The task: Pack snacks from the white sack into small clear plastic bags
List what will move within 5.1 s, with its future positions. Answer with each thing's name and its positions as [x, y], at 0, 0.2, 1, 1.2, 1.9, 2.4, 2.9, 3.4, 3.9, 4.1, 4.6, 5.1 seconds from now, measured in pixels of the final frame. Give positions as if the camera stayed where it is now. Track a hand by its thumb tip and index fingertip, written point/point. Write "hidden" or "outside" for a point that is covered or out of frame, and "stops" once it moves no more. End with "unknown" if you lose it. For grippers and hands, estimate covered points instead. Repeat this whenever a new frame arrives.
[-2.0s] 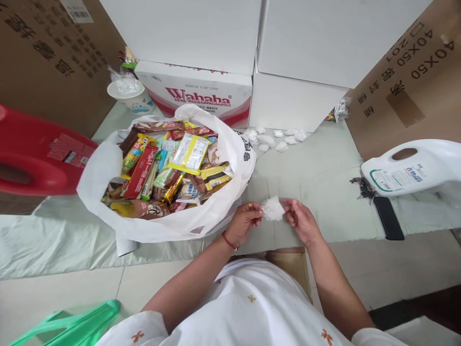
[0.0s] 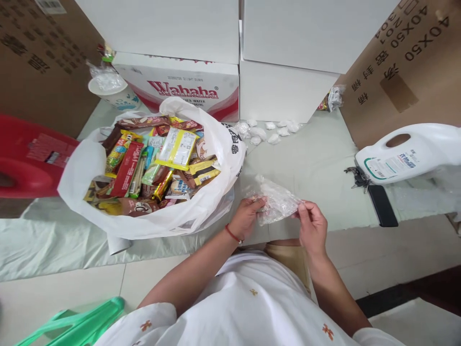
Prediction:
clear plastic bag: [275, 202] [266, 201] [289, 206] [284, 198] [286, 209] [282, 202] [281, 187] [288, 192] [288, 178] [289, 178] [294, 196] [303, 202]
left hand: [271, 198]/[268, 204] [266, 200]/[263, 206] [250, 202]/[246, 202] [247, 203]/[242, 204] [288, 195]/[290, 185] [275, 180]/[266, 188] [265, 178]/[264, 187] [258, 177]/[258, 184] [259, 186]/[265, 184] [258, 183]/[262, 184] [261, 187]/[257, 182] [287, 182]/[292, 182]
right hand: [297, 206]/[294, 209] [308, 206]/[307, 209] [326, 204]/[326, 208] [329, 206]/[329, 208] [326, 206]/[324, 204] [327, 210]/[325, 214] [290, 207]/[300, 190] [315, 219]/[313, 214] [293, 202]/[292, 197] [292, 203]/[292, 200] [286, 230]/[288, 235] [289, 233]/[290, 237]

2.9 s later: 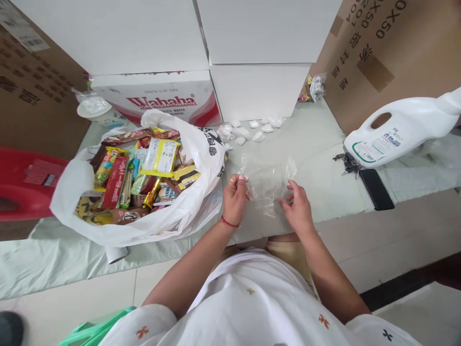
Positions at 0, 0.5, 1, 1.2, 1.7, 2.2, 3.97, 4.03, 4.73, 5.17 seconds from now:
clear plastic bag: [267, 183] [274, 188] [274, 173] [275, 173] [281, 191] [295, 196] [278, 200] [278, 199] [273, 191] [267, 200]
left hand: [245, 175]/[247, 185] [243, 176]/[243, 182] [245, 184]/[250, 182] [244, 181]/[247, 182] [245, 185]/[240, 180] [274, 177]/[280, 177] [278, 183]/[278, 186] [275, 181]/[278, 182] [263, 185]/[269, 177] [262, 182]/[267, 175]
right hand: [277, 201]/[286, 184] [298, 211]/[297, 206] [277, 196]/[279, 192] [277, 197]/[279, 195] [274, 224]/[279, 229] [278, 227]/[281, 231] [259, 232]/[244, 229] [262, 233]/[246, 229] [269, 224]/[269, 202] [237, 236]/[234, 233]

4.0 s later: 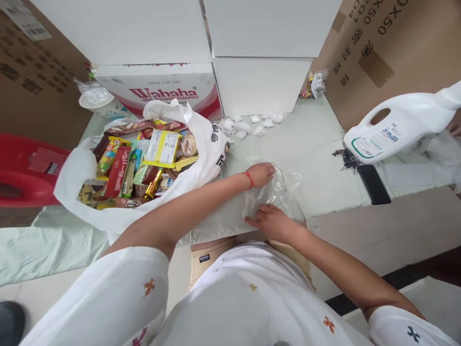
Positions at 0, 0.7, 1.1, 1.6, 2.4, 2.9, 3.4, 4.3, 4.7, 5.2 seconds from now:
clear plastic bag: [277, 190] [272, 184] [267, 192] [261, 192] [261, 192] [261, 192] [263, 189] [270, 191] stops
left hand: [274, 174]/[277, 175] [262, 177]/[269, 171] [262, 174]/[266, 169] [267, 182]/[265, 169] [256, 177]/[255, 164] [261, 181]/[263, 169] [265, 185]/[269, 174] [267, 187]/[272, 178] stops
right hand: [261, 224]/[246, 220] [269, 214]/[269, 192] [237, 227]/[234, 224] [243, 218]/[237, 211] [256, 172]/[254, 163] [259, 149]/[259, 147] [238, 160]/[242, 161] [238, 169]/[241, 167] [234, 152]/[235, 153] [244, 168]/[241, 172]

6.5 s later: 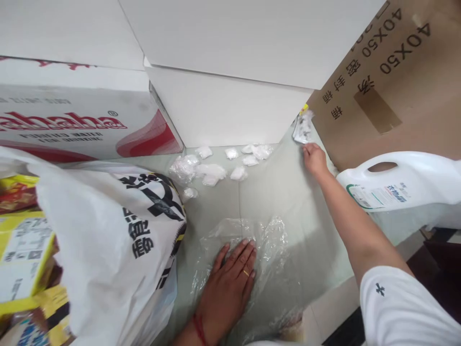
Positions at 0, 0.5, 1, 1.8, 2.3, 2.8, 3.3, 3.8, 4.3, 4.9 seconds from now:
white snack packet in clear wrap: [304, 129] [304, 155] [304, 189] [305, 191] [319, 191] [311, 191] [316, 192] [316, 191] [317, 192] [320, 182]

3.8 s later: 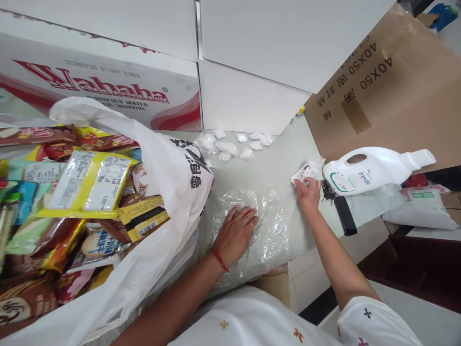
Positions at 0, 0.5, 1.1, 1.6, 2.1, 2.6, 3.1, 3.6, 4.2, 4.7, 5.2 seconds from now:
white snack packet in clear wrap: [306, 173] [306, 174] [310, 166] [276, 184] [274, 186] [273, 185] [284, 177] [233, 144] [246, 142] stops
left hand: [253, 227]/[260, 219] [253, 226]/[260, 219] [253, 226]/[260, 220] [254, 227]/[260, 220] [253, 226]/[260, 220] [253, 228]/[260, 220] [254, 227]/[260, 219] [254, 227]/[260, 219] [255, 222]/[253, 208] [252, 220]/[246, 201] [251, 219]/[246, 202]
right hand: [300, 184]/[294, 180] [291, 193]/[290, 186] [302, 179]/[298, 178] [275, 211]/[268, 203] [282, 157]/[286, 161] [275, 166]/[276, 167] [278, 170]/[279, 168] [243, 142]/[239, 127] [274, 218]/[273, 200] [234, 189]/[226, 175] [89, 177]/[88, 173]

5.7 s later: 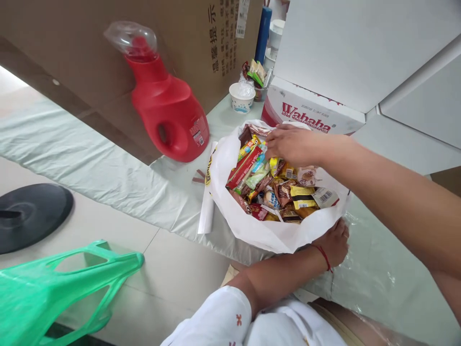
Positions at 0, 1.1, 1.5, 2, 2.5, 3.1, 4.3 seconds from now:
clear plastic bag: [360, 269] [360, 269] [360, 269] [360, 269] [360, 269] [358, 266] [373, 259]
yellow and mint-green snack packets: [274, 160] [344, 223] [368, 245] [346, 243] [351, 239] [344, 242] [344, 242]
left hand: [349, 244]/[346, 226] [345, 242]/[348, 231] [336, 230]/[346, 216] [335, 227]/[341, 228] [332, 225]/[343, 224] [323, 223]/[335, 225] [342, 228]/[338, 226]

